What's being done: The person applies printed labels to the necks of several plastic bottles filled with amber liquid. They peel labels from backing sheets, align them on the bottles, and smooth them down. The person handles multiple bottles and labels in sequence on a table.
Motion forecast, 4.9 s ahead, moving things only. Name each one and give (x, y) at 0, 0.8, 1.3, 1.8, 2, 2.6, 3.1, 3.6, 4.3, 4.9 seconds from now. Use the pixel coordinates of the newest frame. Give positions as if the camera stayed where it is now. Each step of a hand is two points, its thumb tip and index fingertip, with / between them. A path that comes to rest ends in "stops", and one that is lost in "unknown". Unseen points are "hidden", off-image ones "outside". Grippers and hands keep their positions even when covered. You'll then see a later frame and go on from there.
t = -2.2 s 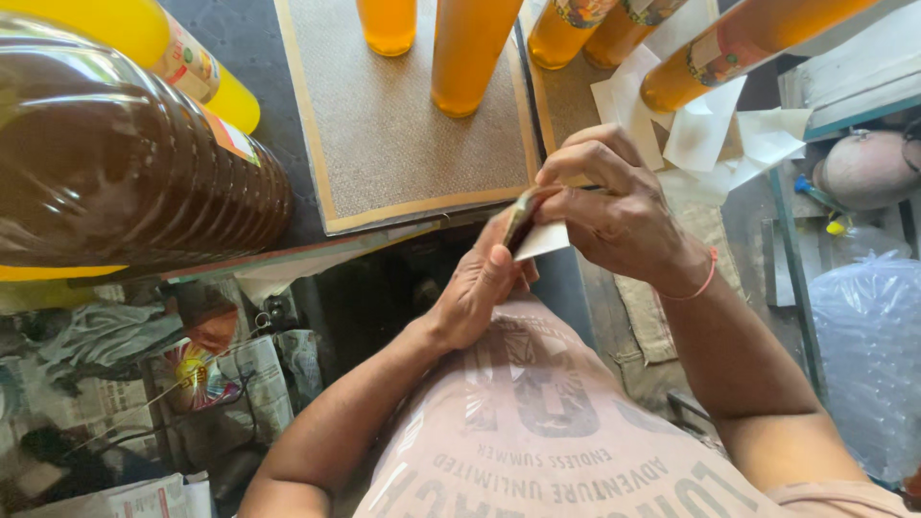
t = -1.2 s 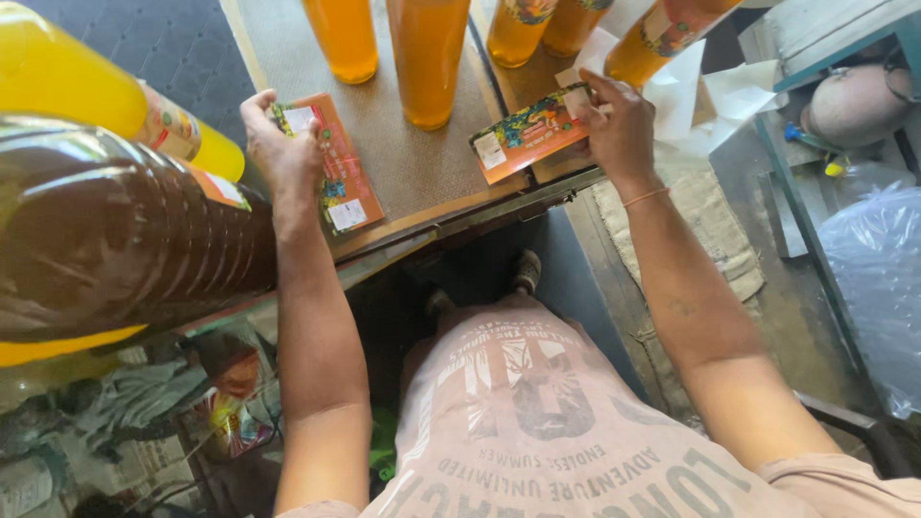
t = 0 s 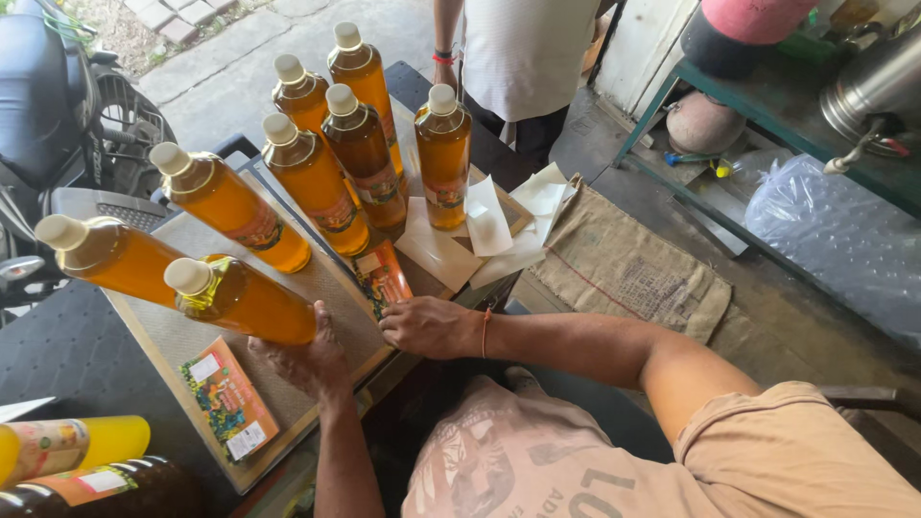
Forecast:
loose stack of orange printed labels: (383, 279) (351, 299) (324, 394) stops
white-capped bottle of amber liquid: (247, 302) (236, 343) (248, 422) stops
single orange printed label: hidden hidden (390, 255) (407, 315) (415, 331) (366, 374) (389, 392) (441, 411) (441, 376) (431, 377)
single orange printed label: hidden hidden hidden hidden hidden (391, 310) (360, 333) (349, 323) stops
left hand: (323, 306)/(264, 318) (320, 314)/(250, 339) (329, 333)/(274, 352) (388, 348)/(406, 340) (401, 359)/(414, 348) (375, 373)/(365, 386) (372, 413)/(369, 390) (433, 427)/(427, 391) (450, 362)/(428, 362) (425, 370)/(412, 363)
right hand: (400, 340)/(395, 335) (359, 302)/(383, 284) (405, 255)/(414, 255) (428, 295)/(434, 299) (427, 301)/(430, 306) (413, 289)/(408, 278) (407, 318)/(399, 308) (466, 339)/(468, 342) (477, 354)/(462, 338) (471, 242)/(474, 250)

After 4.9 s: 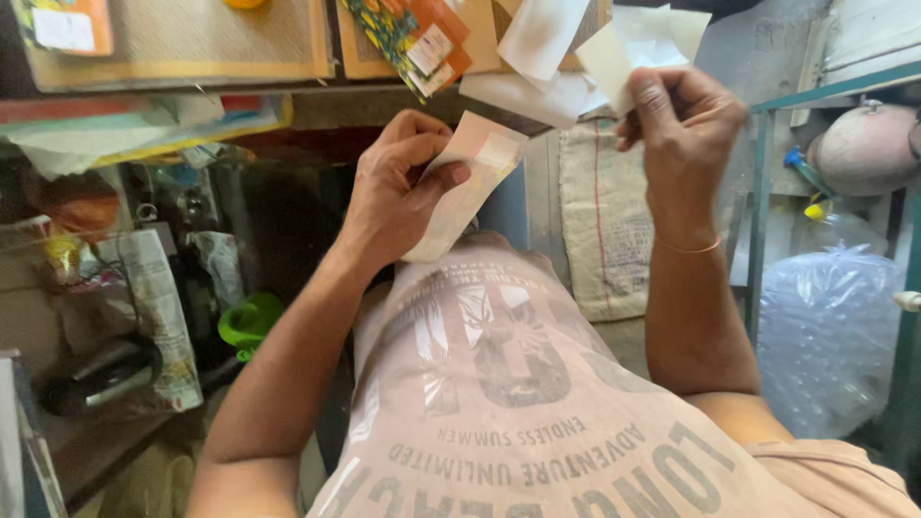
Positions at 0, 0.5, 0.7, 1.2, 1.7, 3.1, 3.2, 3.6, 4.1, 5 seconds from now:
single orange printed label: (465, 184) (424, 169) (426, 165) (465, 175) (484, 186) (690, 231) (692, 228) (647, 232) (627, 214) (595, 229)
white backing sheet: (630, 58) outside outside (583, 17) stops
translucent beige backing sheet: hidden hidden hidden hidden hidden (457, 32) (457, 31) (486, 37) stops
left hand: (464, 172)/(457, 154) (411, 135)/(392, 133) (402, 125)/(383, 123) (460, 130)/(432, 110) (475, 159)/(470, 148) (460, 11)/outside (461, 4)/outside (517, 170)/(542, 194) (523, 194)/(534, 179) (554, 177)/(580, 170)
right hand: (637, 71)/(626, 85) outside outside/(607, 3) (558, 114)/(548, 127) (533, 144)/(507, 152) (789, 221)/(766, 230) (779, 212)/(756, 219) (744, 190)/(726, 198) (734, 194)/(708, 197) (629, 224)/(608, 223)

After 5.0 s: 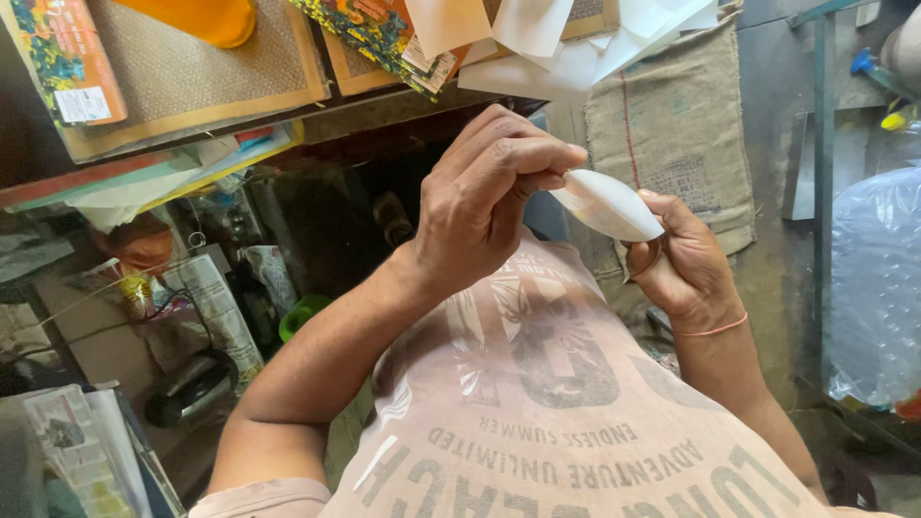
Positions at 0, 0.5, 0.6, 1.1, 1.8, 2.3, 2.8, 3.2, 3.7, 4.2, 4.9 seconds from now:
single orange printed label: (607, 206) (605, 212) (603, 217) (598, 214) (597, 208) (651, 160) (758, 213) (659, 156) (614, 121) (516, 132) (327, 49)
left hand: (543, 162)/(564, 153) (545, 165)/(578, 154) (549, 158)/(577, 151) (556, 154)/(575, 157) (541, 155)/(560, 161) (501, 169)/(495, 172) outside (624, 184)/(620, 170) (573, 177)/(567, 166) (393, 151)/(399, 151) (237, 76)/(241, 88)
right hand: (653, 191)/(630, 192) (637, 210)/(621, 214) (634, 216)/(618, 221) (634, 217)/(619, 226) (640, 213)/(624, 220) (699, 198)/(684, 194) (821, 210)/(805, 209) (675, 167)/(679, 187) (569, 186)/(578, 165) (702, 65)/(654, 68) outside

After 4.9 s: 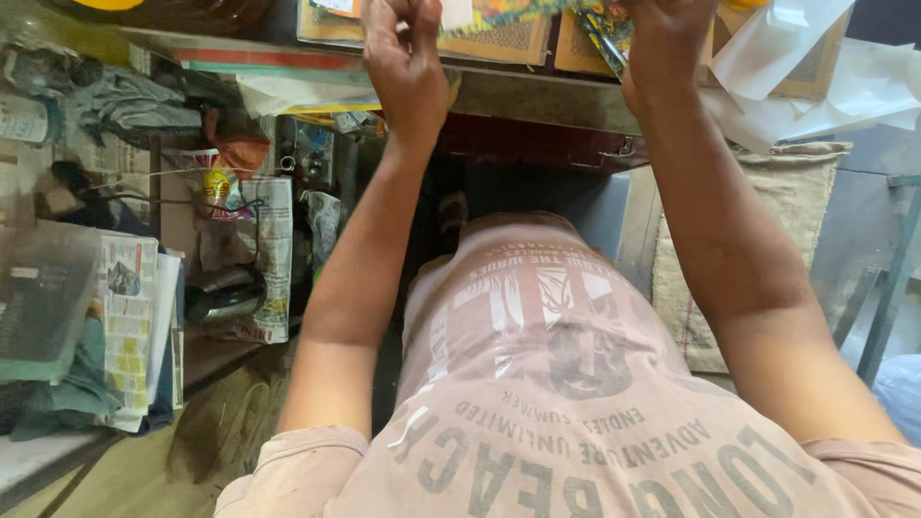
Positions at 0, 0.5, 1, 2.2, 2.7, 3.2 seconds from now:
single orange printed label: (511, 13) outside outside outside outside outside
left hand: (430, 8)/(423, 22) outside outside outside (541, 14)/outside outside

